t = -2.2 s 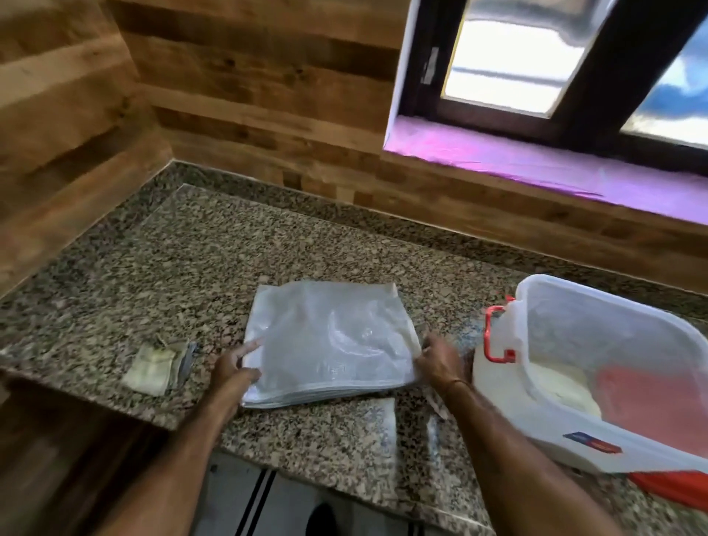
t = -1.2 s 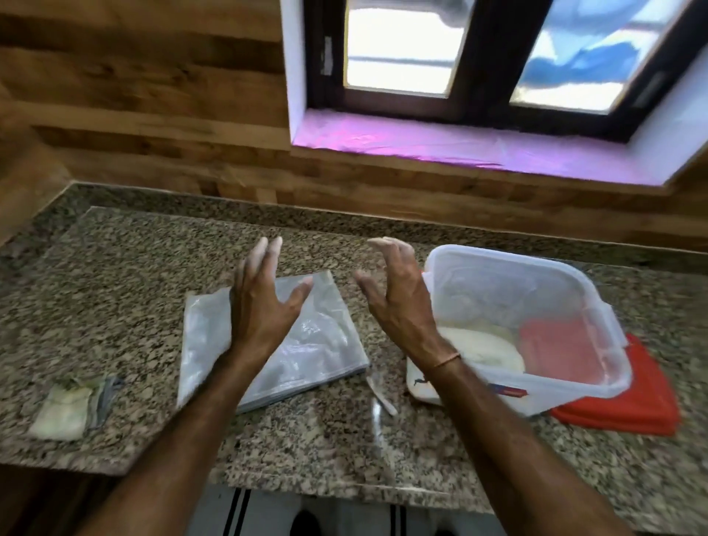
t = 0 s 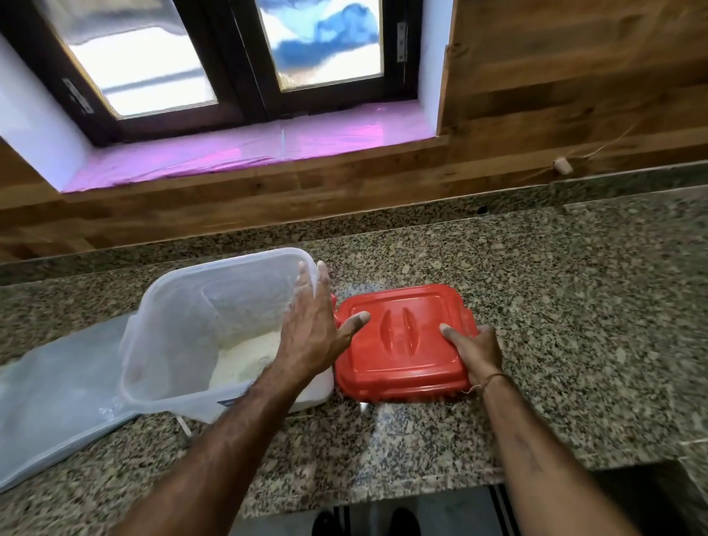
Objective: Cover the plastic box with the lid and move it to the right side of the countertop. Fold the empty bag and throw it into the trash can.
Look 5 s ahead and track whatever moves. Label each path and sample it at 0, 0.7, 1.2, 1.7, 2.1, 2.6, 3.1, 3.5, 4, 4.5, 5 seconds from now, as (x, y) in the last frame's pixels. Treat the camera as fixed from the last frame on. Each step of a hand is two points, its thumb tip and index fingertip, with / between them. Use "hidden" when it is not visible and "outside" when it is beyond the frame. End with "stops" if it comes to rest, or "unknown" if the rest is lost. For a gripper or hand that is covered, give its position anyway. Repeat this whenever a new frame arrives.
clear plastic box: (221, 337) (221, 337) (221, 337) (221, 337) (221, 337) (221, 337) (236, 413) (258, 334) (285, 271) (275, 258) (275, 258)
red plastic lid: (403, 340) (320, 263) (237, 314) (236, 318) (236, 325) (231, 329) (228, 328) (245, 259) (273, 206) (262, 202) (262, 202)
left hand: (368, 310)/(318, 258) (216, 243)/(203, 231) (136, 306)/(126, 298) (135, 312)/(123, 326) (135, 324)/(120, 323) (136, 328)/(127, 319) (138, 329)/(126, 319) (175, 253)/(168, 256) (218, 191)/(212, 202) (177, 250)/(160, 253) (37, 408)/outside
right hand: (439, 328)/(464, 332) (387, 253)/(403, 241) (273, 300)/(309, 290) (271, 304)/(310, 287) (270, 316)/(336, 306) (280, 312)/(314, 295) (279, 314)/(298, 314) (293, 245)/(310, 257) (309, 180)/(325, 205) (331, 242)/(330, 246) (130, 382)/(166, 362)

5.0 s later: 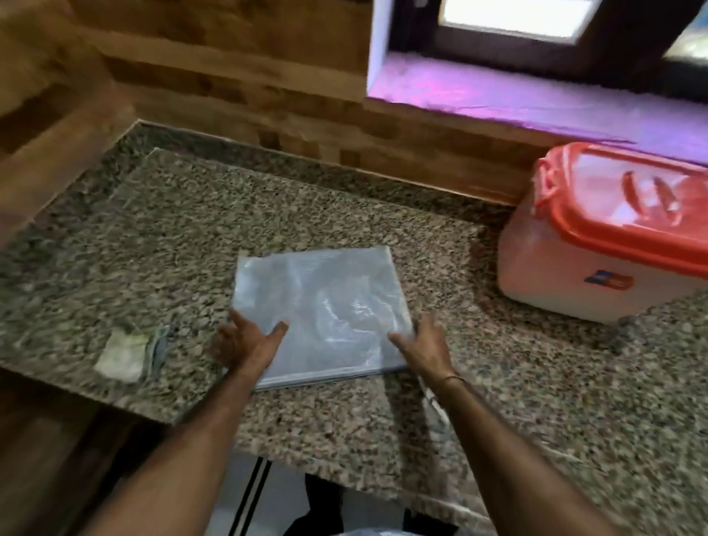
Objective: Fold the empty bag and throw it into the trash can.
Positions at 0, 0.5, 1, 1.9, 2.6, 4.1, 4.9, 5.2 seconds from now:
translucent plastic bag: (321, 316) (350, 337) (363, 350) (367, 345) (371, 243) (368, 344) (359, 354) (337, 331)
left hand: (288, 320)/(229, 312) (293, 324)/(290, 264) (308, 310)/(280, 284) (325, 301)/(319, 308) (301, 245)/(301, 268) (357, 409)/(316, 356) (323, 341)/(323, 342) (300, 329)/(300, 335)
right hand: (388, 335)/(414, 326) (419, 347)/(428, 344) (446, 352)/(443, 355) (431, 344)/(431, 354) (452, 254)/(435, 269) (390, 373)/(390, 377) (399, 355)/(399, 364) (382, 335)/(372, 351)

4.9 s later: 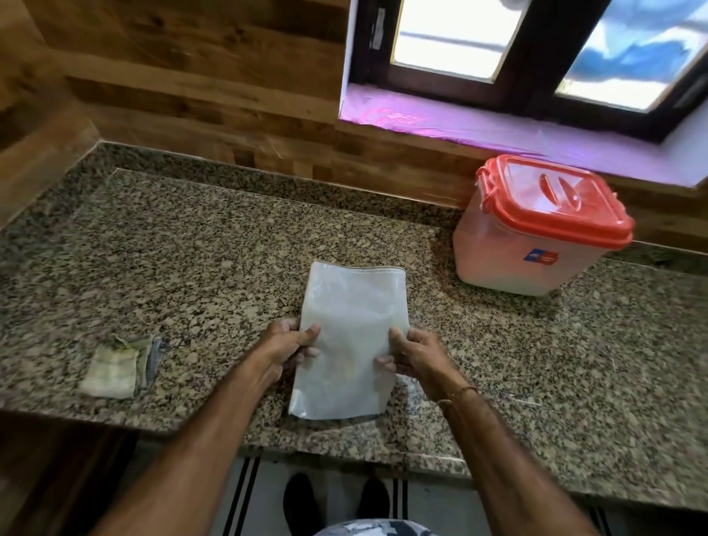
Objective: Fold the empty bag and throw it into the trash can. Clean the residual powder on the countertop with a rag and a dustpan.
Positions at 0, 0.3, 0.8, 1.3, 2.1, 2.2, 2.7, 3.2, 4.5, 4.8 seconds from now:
translucent plastic bag: (351, 340) (335, 323) (249, 475) outside outside outside outside outside hidden outside
small folded rag: (121, 367) (121, 367) (121, 367) (121, 367) hidden hidden hidden hidden (128, 362) (159, 348)
blue dustpan: outside outside outside outside outside outside outside outside (192, 521) (202, 514)
left hand: (321, 329)/(319, 332) (305, 315)/(302, 322) (199, 482)/(208, 479) outside outside outside outside outside (140, 393)/(105, 373) (155, 374)/(138, 351)
right hand: (390, 331)/(388, 342) (378, 311)/(369, 327) (301, 430)/(324, 429) outside outside outside outside outside outside outside

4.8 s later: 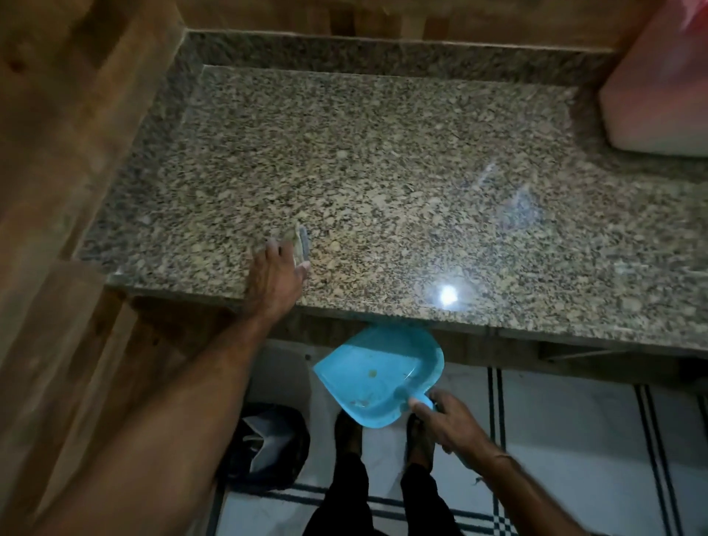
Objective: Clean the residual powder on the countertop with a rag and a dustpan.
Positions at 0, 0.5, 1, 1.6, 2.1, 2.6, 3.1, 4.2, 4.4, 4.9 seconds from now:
small folded rag: (294, 243) (442, 251) (509, 267) (599, 280) (647, 235) (702, 226) outside (672, 270) (666, 311) (550, 276)
blue dustpan: (379, 374) (503, 376) (587, 374) (658, 377) (697, 368) outside outside outside outside (699, 415)
left hand: (305, 262)/(284, 244) (448, 259)/(451, 252) (522, 278)/(521, 266) (624, 290)/(614, 285) (674, 245)/(663, 250) outside outside (702, 261)/(674, 259) (706, 320)/(669, 309) (562, 277)/(562, 280)
right hand: (411, 399)/(413, 400) (503, 422)/(503, 431) (562, 407)/(555, 410) (627, 411)/(615, 412) (664, 421)/(652, 412) (693, 434)/(683, 430) outside/(703, 440) (687, 460)/(669, 453) (687, 471)/(670, 464) (663, 458)/(646, 461)

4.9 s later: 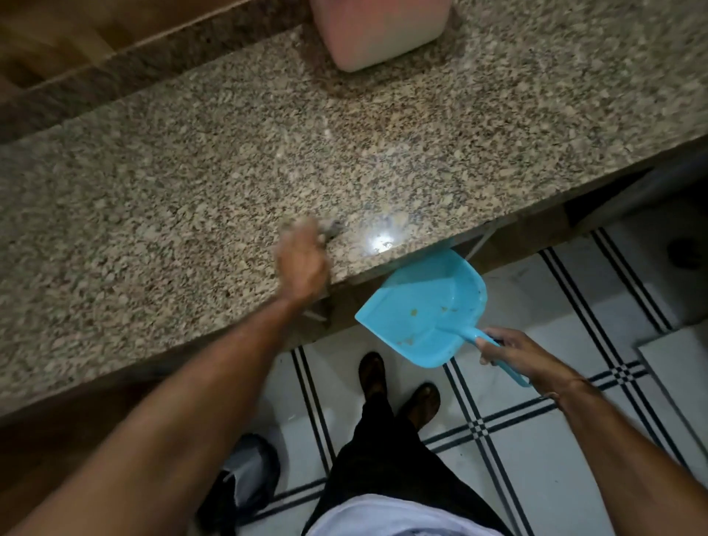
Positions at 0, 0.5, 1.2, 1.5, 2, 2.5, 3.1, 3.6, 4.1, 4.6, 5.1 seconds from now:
small folded rag: (323, 229) (225, 269) (350, 223) (418, 204) (416, 235) (420, 240) (417, 233) (412, 220) (415, 261) (259, 433) outside
blue dustpan: (425, 308) (409, 306) (410, 301) (411, 301) (405, 300) (399, 298) (395, 296) (400, 295) (403, 306) (325, 382) (260, 479)
left hand: (319, 229)/(325, 230) (225, 283)/(223, 275) (340, 224)/(341, 231) (411, 197)/(409, 215) (406, 251)/(415, 226) (409, 245)/(405, 243) (404, 229)/(411, 229) (407, 226)/(406, 227) (409, 273)/(401, 271) (276, 434)/(268, 440) outside
right hand: (475, 339)/(470, 346) (459, 337)/(454, 345) (462, 332)/(456, 334) (465, 332)/(460, 338) (446, 324)/(442, 327) (433, 318)/(431, 321) (426, 317)/(424, 317) (432, 316)/(430, 322) (439, 332)/(437, 339) (356, 442)/(362, 445) outside

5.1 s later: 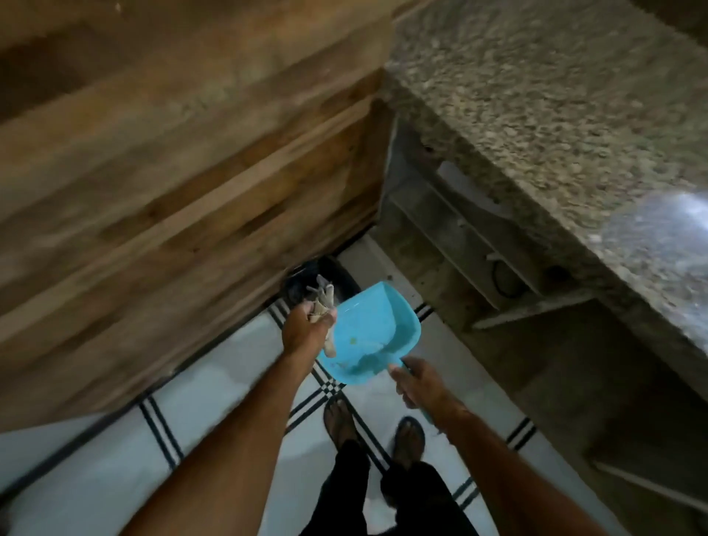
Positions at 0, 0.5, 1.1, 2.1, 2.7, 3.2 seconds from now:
small folded rag: (322, 306) (292, 293) (301, 304) (364, 279) (573, 160) (658, 82)
blue dustpan: (370, 333) (340, 313) (331, 296) (324, 292) stops
left hand: (334, 314)/(324, 318) (300, 294)/(289, 295) (307, 309)/(302, 311) (360, 288)/(354, 265) (601, 121)/(598, 116) (659, 67)/(654, 36)
right hand: (392, 369)/(392, 376) (335, 310)/(338, 316) (335, 314)/(337, 316) (362, 275)/(354, 283) (588, 163)/(599, 132) outside/(693, 73)

